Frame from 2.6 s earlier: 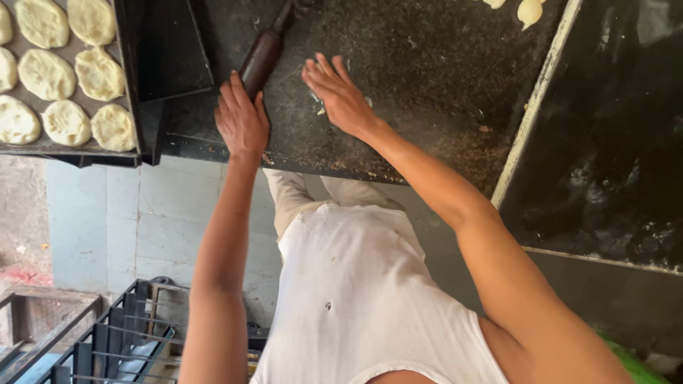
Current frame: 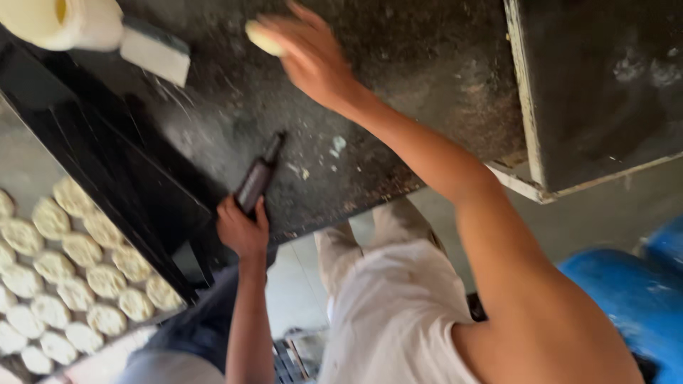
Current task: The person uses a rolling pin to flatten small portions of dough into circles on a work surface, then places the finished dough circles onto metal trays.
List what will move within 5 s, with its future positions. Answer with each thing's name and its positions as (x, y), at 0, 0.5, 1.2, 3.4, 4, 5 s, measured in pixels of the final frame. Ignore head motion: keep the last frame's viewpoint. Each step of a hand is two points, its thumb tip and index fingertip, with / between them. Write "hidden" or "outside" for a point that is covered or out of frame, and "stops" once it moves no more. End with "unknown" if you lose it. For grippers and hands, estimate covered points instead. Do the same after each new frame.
dark wooden rolling pin: (253, 186) (251, 157) (290, 149) (275, 180) (293, 176) (266, 206)
small piece of dough: (265, 38) (287, 133) (301, 165) hidden hidden hidden
small piece of dough: hidden hidden hidden (377, 75) (324, 174) (140, 193)
left hand: (261, 195)/(232, 192) (260, 175)/(234, 171) (291, 163)/(261, 151) (280, 191)/(252, 187) (296, 187)/(269, 180) (271, 216)/(248, 207)
right hand: (294, 39)/(279, 22) (297, 142)/(285, 127) (304, 108)/(301, 100) (366, 100)/(364, 82) (319, 157)/(320, 151) (148, 170)/(152, 171)

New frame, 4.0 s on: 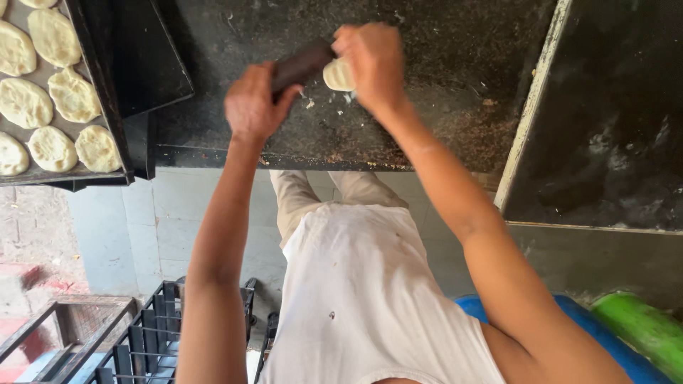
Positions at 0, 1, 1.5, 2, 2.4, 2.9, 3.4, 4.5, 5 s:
dark wooden rolling pin: (300, 65) (249, 94) (243, 93) (245, 78) (234, 77) (227, 67) (245, 59) (251, 97) (243, 98)
small piece of dough: (339, 75) outside outside stops
small piece of dough: hidden hidden hidden hidden (340, 32) (281, 16) (280, 76) stops
left hand: (295, 85)/(266, 62) (251, 109)/(226, 87) (237, 114)/(223, 91) (246, 97)/(215, 77) (236, 95)/(203, 79) (230, 93)/(198, 77) (248, 79)/(217, 69) (251, 117)/(227, 91) (241, 122)/(229, 101)
right hand: (345, 48)/(343, 47) outside outside outside (353, 41)/(343, 13) (296, 30)/(278, 10) (285, 96)/(287, 57) unknown

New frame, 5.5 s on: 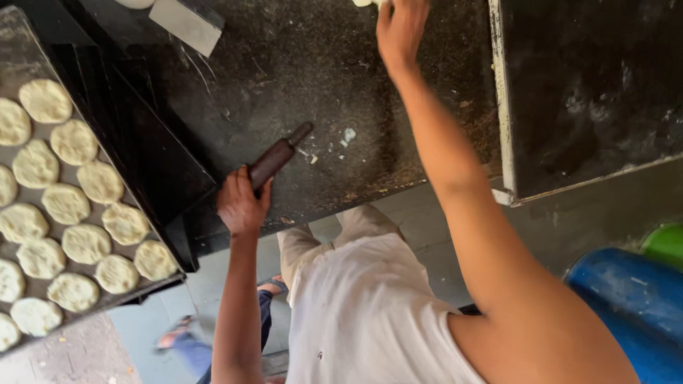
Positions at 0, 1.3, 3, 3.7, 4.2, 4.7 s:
dark wooden rolling pin: (270, 163) (247, 159) (265, 178) (263, 177) (278, 157) (289, 149)
metal tray of dough circles: (53, 203) (53, 203) (53, 203) (107, 174) (83, 225) (47, 233)
small piece of dough: (380, 3) (294, 144) hidden (34, 96) hidden hidden
left hand: (269, 176)/(244, 165) (262, 177)/(231, 173) (269, 197)/(245, 182) (136, 258)/(144, 278) outside outside
right hand: (383, 1)/outside (300, 190)/(294, 149) (93, 90)/(109, 92) (262, 182)/(261, 154) (273, 166)/(273, 139) (275, 163)/(286, 120)

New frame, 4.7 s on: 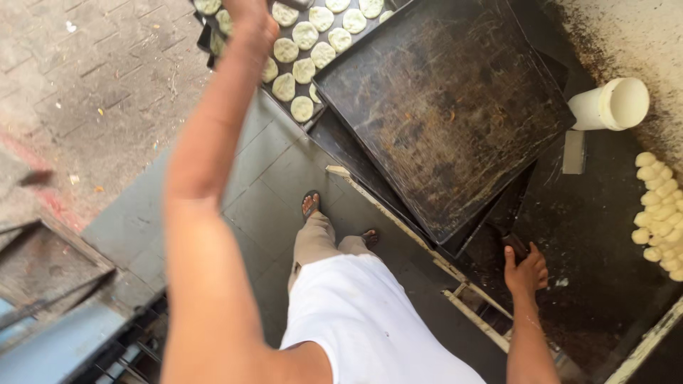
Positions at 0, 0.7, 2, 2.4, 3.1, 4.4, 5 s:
dark wooden rolling pin: (519, 247) (514, 262) (506, 240) (509, 230) (502, 238) (500, 243) (509, 237)
metal tray of dough circles: (286, 6) outside hidden hidden hidden hidden hidden
small piece of dough: hidden hidden (595, 267) (546, 262) (522, 269) (533, 283) (522, 263)
left hand: (273, 4)/outside (297, 67)/(287, 68) (499, 247)/(508, 225) (494, 237)/(511, 216) (501, 265)/(529, 246) (475, 245)/(502, 234) (486, 244)/(506, 231)
right hand: (507, 242)/(537, 237) (500, 252)/(533, 260) (593, 268)/(594, 267) (536, 262)/(551, 255) (517, 269)/(522, 262) (526, 282)/(536, 273) (523, 261)/(526, 254)

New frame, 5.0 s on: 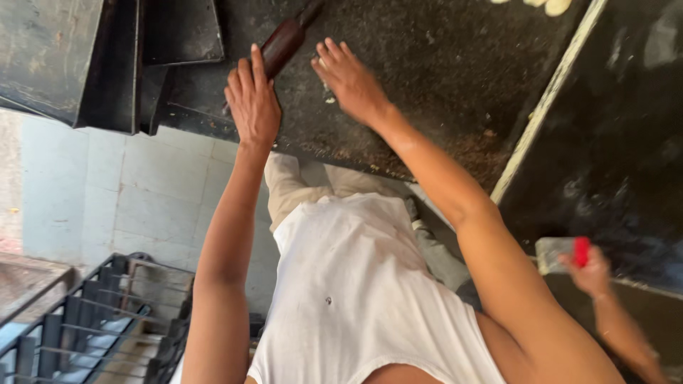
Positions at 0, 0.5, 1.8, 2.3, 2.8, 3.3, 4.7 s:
dark wooden rolling pin: (277, 51) (315, 70) (288, 98) (288, 90) (287, 81) (291, 79) (258, 114)
small piece of dough: (322, 70) (335, 82) (32, 116) (28, 168) stops
small piece of dough: hidden hidden hidden hidden (462, 21) (346, 66) (299, 140)
left hand: (268, 83)/(251, 49) (313, 91)/(291, 65) (284, 105)/(277, 85) (293, 113)/(281, 99) (293, 96)/(264, 80) (293, 97)/(265, 80) (256, 136)/(232, 117)
right hand: (334, 65)/(324, 53) (356, 37)/(354, 36) (73, 126)/(71, 123) (247, 78)/(247, 71) (441, 55)/(451, 41) (353, 74)/(352, 51) (283, 129)/(282, 125)

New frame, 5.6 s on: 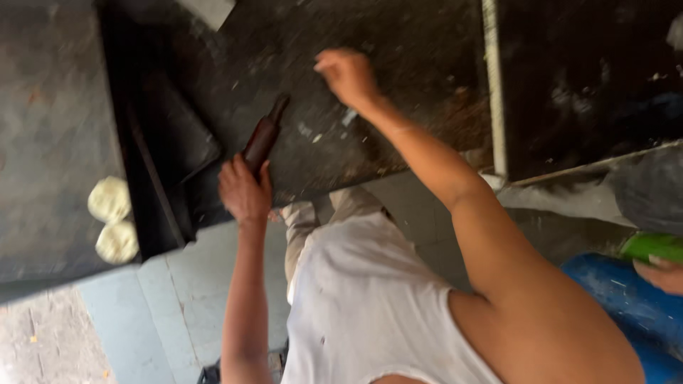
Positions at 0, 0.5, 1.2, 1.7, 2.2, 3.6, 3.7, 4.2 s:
dark wooden rolling pin: (259, 146) (266, 138) (260, 141) (293, 137) (255, 162) (256, 164) (257, 167) (266, 168)
small piece of dough: hidden hidden (307, 135) (309, 146) (312, 145) (116, 166) stops
small piece of dough: hidden hidden hidden hidden hidden (393, 13) (390, 19) (384, 59)
left hand: (267, 162)/(239, 157) (275, 152)/(247, 149) (270, 160)/(240, 152) (295, 150)/(265, 145) (262, 174)/(240, 177) (264, 175)/(236, 175) (266, 177)/(238, 178) (274, 180)/(244, 173)

